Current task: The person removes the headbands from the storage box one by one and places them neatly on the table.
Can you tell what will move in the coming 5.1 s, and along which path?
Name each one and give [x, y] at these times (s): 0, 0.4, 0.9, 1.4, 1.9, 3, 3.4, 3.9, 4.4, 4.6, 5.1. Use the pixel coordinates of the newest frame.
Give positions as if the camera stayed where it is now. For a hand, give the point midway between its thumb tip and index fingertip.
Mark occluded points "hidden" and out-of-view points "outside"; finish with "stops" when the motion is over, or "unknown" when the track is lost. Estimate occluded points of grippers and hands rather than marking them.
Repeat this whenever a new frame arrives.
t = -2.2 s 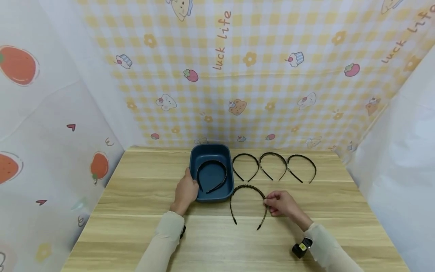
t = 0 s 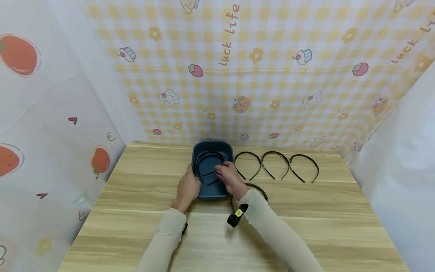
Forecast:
black ridged headband: [209, 164] [208, 164] [208, 162] [210, 164] [219, 166] [262, 184] [278, 192] [284, 198] [288, 201] stops
right hand: [218, 164] [215, 159] [214, 161] [220, 162] [232, 164] [275, 184] [291, 191] [299, 197] [303, 199] [302, 200] [303, 194]

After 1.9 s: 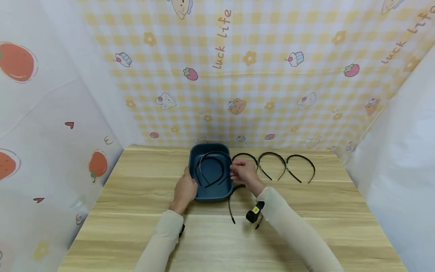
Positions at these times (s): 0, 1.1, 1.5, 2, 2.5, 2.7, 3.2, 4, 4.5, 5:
black ridged headband: [215, 168] [258, 185] [274, 192] [280, 198] [284, 201] stops
right hand: [229, 166] [271, 184] [287, 192] [296, 197] [299, 199] [298, 200] [299, 194] [239, 166] [217, 169] [214, 165]

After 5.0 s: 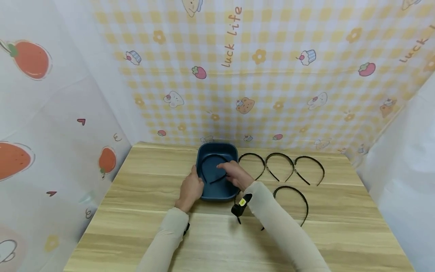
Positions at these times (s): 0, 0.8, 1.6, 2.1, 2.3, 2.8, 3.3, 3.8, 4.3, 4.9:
black wavy headband: [215, 168] [214, 164] [214, 165] [220, 166] [229, 160] [244, 163] [263, 169] [286, 177] [305, 187] [322, 201]
right hand: [220, 164] [220, 161] [223, 158] [233, 158] [240, 157] [256, 161] [277, 168] [300, 178] [320, 189] [338, 204]

